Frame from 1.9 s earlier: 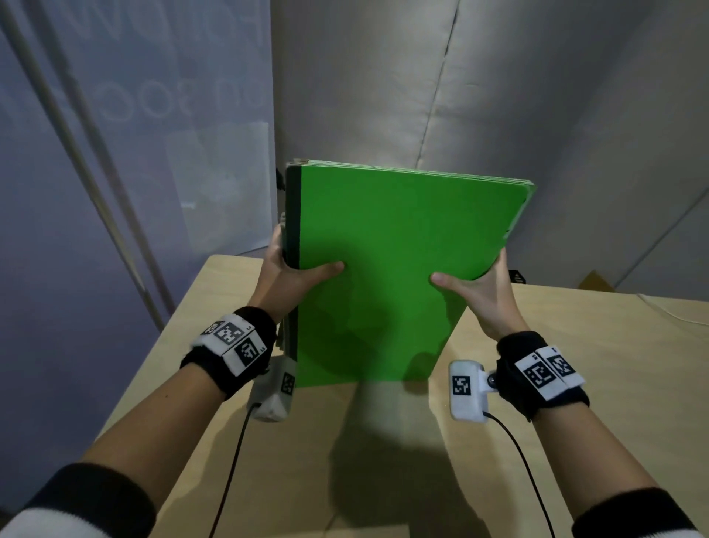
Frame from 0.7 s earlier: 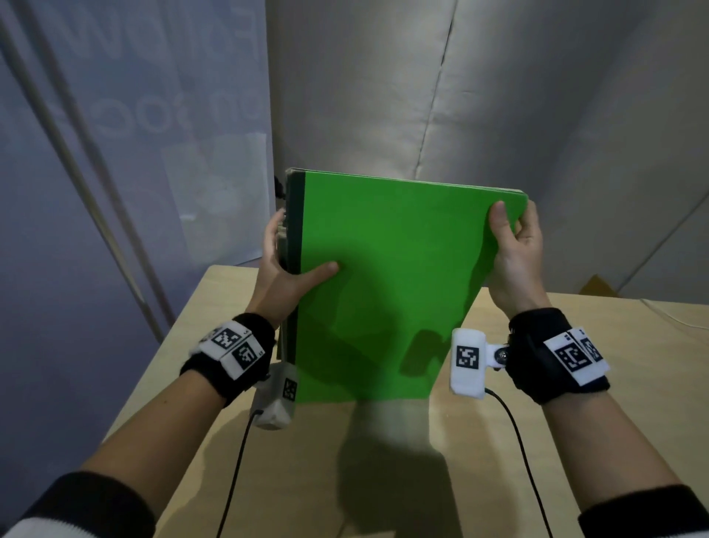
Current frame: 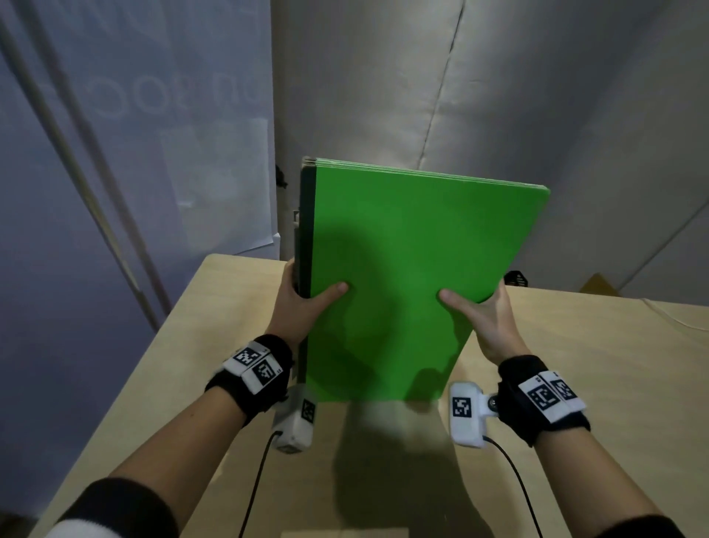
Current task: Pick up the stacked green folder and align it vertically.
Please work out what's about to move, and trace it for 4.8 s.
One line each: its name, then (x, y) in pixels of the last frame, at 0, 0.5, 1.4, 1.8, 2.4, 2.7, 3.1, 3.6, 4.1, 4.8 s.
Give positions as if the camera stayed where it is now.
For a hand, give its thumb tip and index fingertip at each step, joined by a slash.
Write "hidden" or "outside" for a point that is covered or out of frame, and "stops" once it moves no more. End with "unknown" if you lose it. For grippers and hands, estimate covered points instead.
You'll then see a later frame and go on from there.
stack of green folders: (399, 282) (394, 272) (390, 278) (390, 277) (389, 272) (392, 270) (396, 271) (397, 277) (396, 276) (398, 283)
left hand: (343, 285)/(322, 258) (332, 274)/(318, 247) (338, 284)/(315, 252) (340, 308)/(316, 278) (336, 324)/(317, 309) (340, 310)/(316, 284) (348, 314)/(310, 285) (358, 239)/(310, 205) (353, 252)/(306, 221) (363, 220)/(313, 185)
right hand: (433, 286)/(481, 259) (431, 288)/(478, 255) (436, 277)/(498, 247) (411, 324)/(453, 282) (414, 332)/(444, 296) (414, 331)/(440, 295) (415, 330)/(447, 293) (450, 264)/(511, 239) (438, 275)/(508, 255) (484, 198)/(516, 195)

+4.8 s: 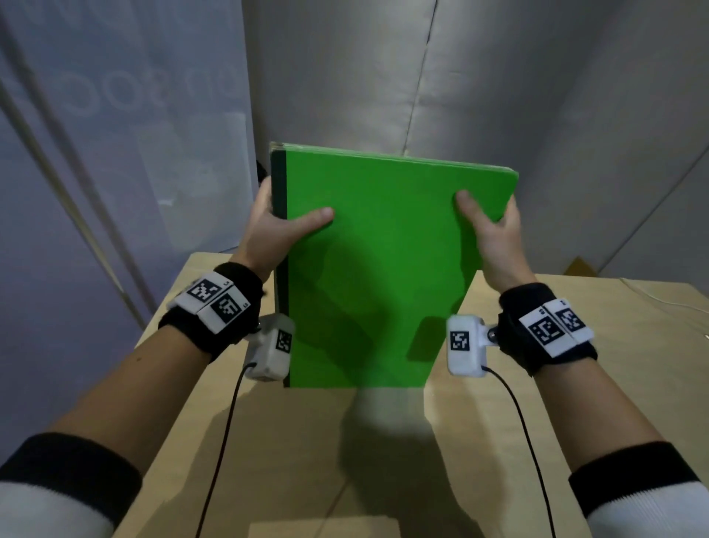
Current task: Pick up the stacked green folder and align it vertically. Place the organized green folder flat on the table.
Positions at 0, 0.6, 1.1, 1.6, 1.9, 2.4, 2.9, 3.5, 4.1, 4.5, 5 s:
stack of green folders: (377, 266) (377, 270) (375, 257) (376, 276) (375, 334) (407, 371) (501, 336) (524, 330) (529, 336) (533, 334) (536, 334)
left hand: (337, 203)/(290, 174) (336, 205)/(298, 187) (328, 293)/(309, 265) (347, 270)/(309, 278) (342, 318)/(312, 326) (375, 358)/(339, 369) (474, 323)/(430, 333) (494, 317)/(461, 329) (500, 326)/(475, 343) (496, 325)/(487, 351) (501, 347)/(471, 345)
right hand: (452, 177)/(488, 176) (464, 193)/(464, 200) (399, 313)/(425, 296) (404, 292)/(441, 288) (412, 334)/(450, 338) (439, 372)/(475, 381) (534, 331)/(562, 343) (553, 328)/(579, 334) (557, 333)/(587, 339) (591, 352)/(592, 367) (595, 368)/(593, 375)

